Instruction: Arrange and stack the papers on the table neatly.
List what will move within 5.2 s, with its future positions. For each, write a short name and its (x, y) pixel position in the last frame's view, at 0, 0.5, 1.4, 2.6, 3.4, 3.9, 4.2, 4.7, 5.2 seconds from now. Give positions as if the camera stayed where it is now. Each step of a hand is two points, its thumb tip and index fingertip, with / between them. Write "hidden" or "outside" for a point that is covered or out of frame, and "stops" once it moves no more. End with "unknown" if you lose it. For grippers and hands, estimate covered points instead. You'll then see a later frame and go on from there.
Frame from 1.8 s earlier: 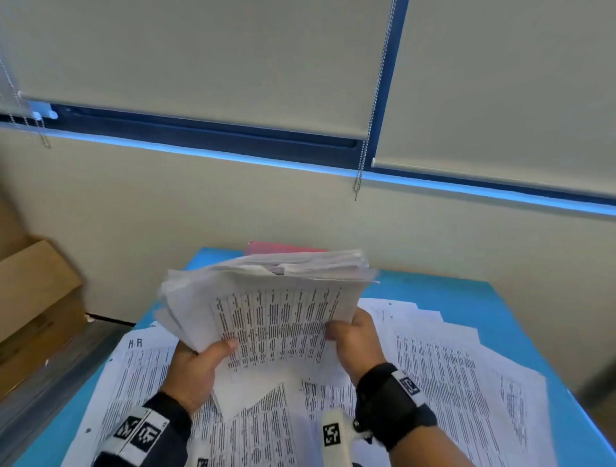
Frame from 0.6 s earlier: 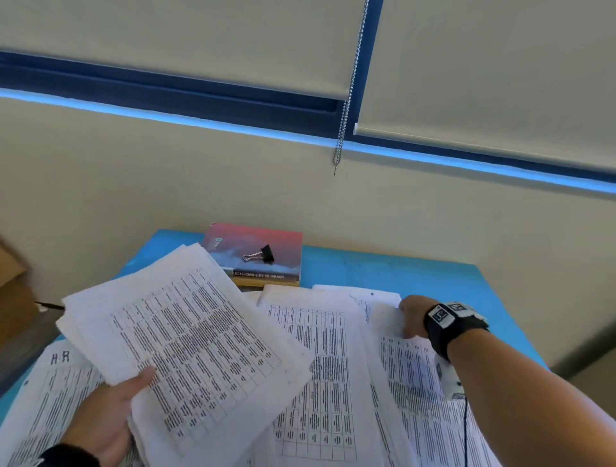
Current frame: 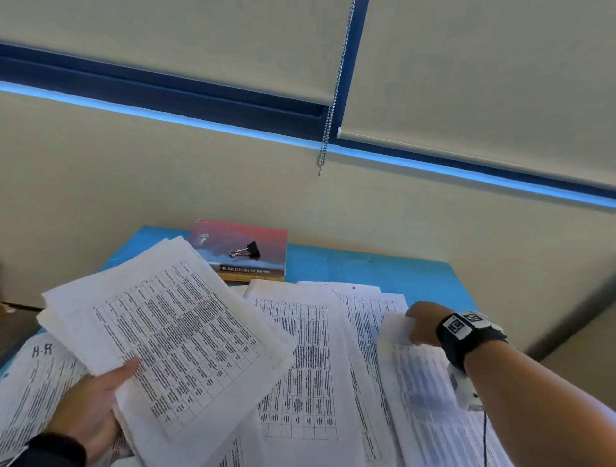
thick stack of printed papers: (175, 345) (177, 342) (181, 342) (146, 229) (103, 229) (193, 272) (193, 286) (189, 279) (201, 295)
printed sheets marked ADMIN in green: (433, 400) (389, 368) (394, 362) (286, 304) (232, 284) hidden hidden hidden hidden
left hand: (140, 356)/(143, 355) (138, 359)/(137, 358) (141, 359)/(143, 344) (158, 268)/(175, 258) (153, 298)/(157, 279) (135, 306)/(136, 276) (133, 294)/(134, 270) (125, 252)/(126, 234) (147, 325)/(150, 305)
right hand: (419, 335)/(415, 332) (365, 311)/(362, 299) (372, 308)/(375, 299) (290, 166)/(287, 144) (316, 173)/(357, 146) (240, 259)/(249, 241) (246, 282)/(239, 265) (246, 244)/(242, 213) (252, 316)/(242, 293)

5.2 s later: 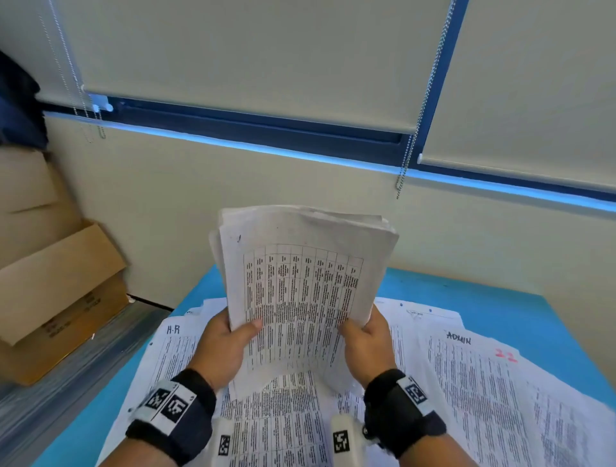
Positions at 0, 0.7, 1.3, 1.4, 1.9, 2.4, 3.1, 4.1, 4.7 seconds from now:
thick stack of printed papers: (300, 299) (255, 335) (248, 337) (250, 339) (247, 338) (247, 338) (247, 339) (253, 327) (274, 274)
printed sheets marked Admin in black: hidden (370, 380) (376, 383) (379, 388) (458, 412) (462, 410) (456, 387) (467, 292) (434, 254)
left hand: (258, 319)/(262, 302) (229, 350)/(230, 341) (225, 349)/(231, 341) (225, 349)/(230, 342) (225, 351)/(229, 343) (224, 350)/(227, 342) (224, 351)/(224, 342) (227, 345)/(230, 331) (258, 273)/(264, 267)
right hand: (340, 323)/(333, 301) (364, 326)/(375, 304) (371, 317)/(375, 313) (381, 326)/(383, 320) (450, 357)/(457, 339) (457, 350)/(458, 332) (442, 322)/(434, 318) (474, 217)/(469, 224) (507, 108)/(492, 118)

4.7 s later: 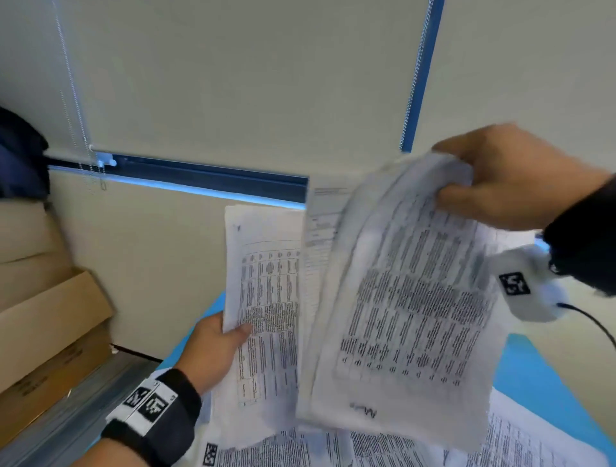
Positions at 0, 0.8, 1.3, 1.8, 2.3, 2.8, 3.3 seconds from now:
thick stack of printed papers: (265, 323) (275, 331) (318, 343) (306, 356) (302, 361) (294, 362) (239, 382)
printed sheets marked Admin in black: (404, 303) (354, 344) hidden hidden hidden hidden hidden
left hand: (249, 322)/(256, 316) (296, 358)/(295, 332) (261, 346)/(267, 329) (260, 367)/(263, 338) (252, 383)/(258, 354) (255, 362)/(259, 352) (216, 402)/(220, 392)
right hand: (445, 190)/(438, 194) (372, 257)/(374, 261) (396, 296)/(398, 285) (347, 333)/(348, 319) (346, 367)/(339, 347) (338, 382)/(329, 362) (372, 381)/(365, 374)

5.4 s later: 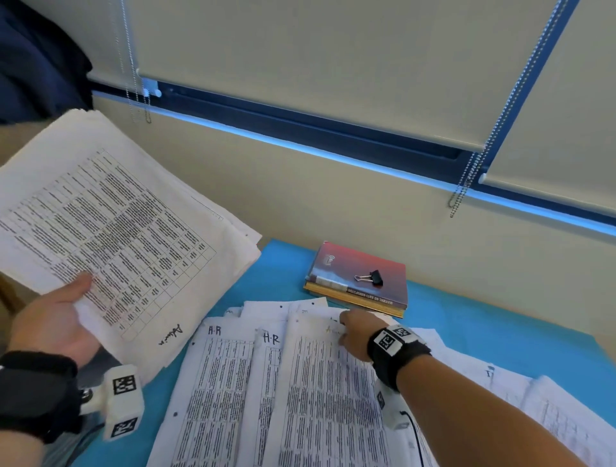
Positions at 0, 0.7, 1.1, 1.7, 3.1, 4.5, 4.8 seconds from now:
thick stack of printed papers: (116, 236) (73, 210) (54, 255) hidden (207, 262) (198, 299) (285, 300)
printed sheets marked H-R and Admin: (303, 395) (300, 402) (320, 428) (264, 399) (330, 388) (319, 298) hidden
left hand: (90, 274)/(99, 273) (16, 241)/(29, 237) (2, 297)/(18, 289) unknown
right hand: (342, 337)/(341, 329) (334, 344)/(332, 327) (354, 373)/(353, 343) (295, 340)/(302, 315) (370, 294)/(362, 251) (402, 254)/(407, 248) (351, 272)/(350, 257)

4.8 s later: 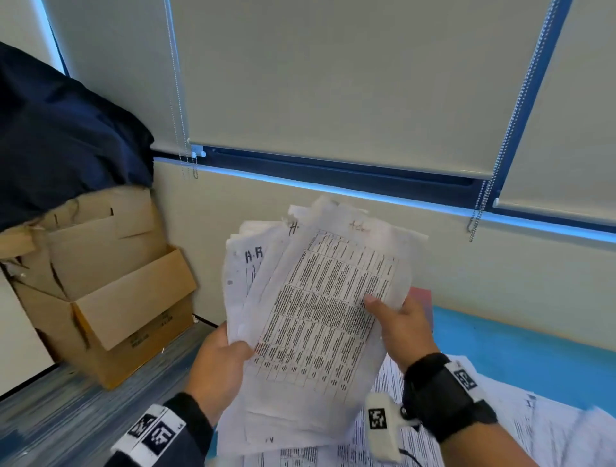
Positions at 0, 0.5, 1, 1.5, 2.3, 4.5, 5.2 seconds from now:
thick stack of printed papers: (308, 323) (314, 320) (305, 344) (305, 294) (302, 361) hidden hidden
printed sheets marked HR: hidden hidden (329, 460) (329, 460) (329, 460) (353, 404) (340, 399)
left hand: (250, 346)/(266, 326) (251, 346)/(263, 328) (259, 340)/(259, 319) (243, 339)/(246, 317) (235, 369)/(237, 354) unknown
right hand: (365, 296)/(363, 284) (354, 295)/(351, 277) (344, 301)/(345, 292) (371, 296)/(370, 271) (382, 349)/(373, 324) (381, 347)/(378, 346) (350, 345)/(345, 344)

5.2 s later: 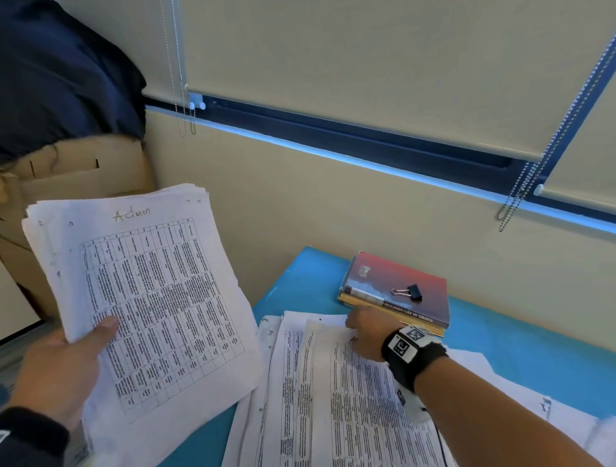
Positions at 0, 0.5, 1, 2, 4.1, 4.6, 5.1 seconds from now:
thick stack of printed papers: hidden (153, 312) (197, 306) (255, 256) hidden (150, 278) (155, 282)
printed sheets marked HR: (351, 400) (347, 391) (353, 398) (343, 346) hidden hidden hidden
printed sheet marked IT: hidden hidden (477, 441) (477, 441) (476, 427) (403, 403) (336, 404)
right hand: (361, 335)/(354, 333) (356, 323)/(350, 321) (399, 295)/(393, 296) (367, 222)/(379, 225) (467, 378)/(466, 373) (382, 334)/(386, 332) (318, 365)/(324, 328)

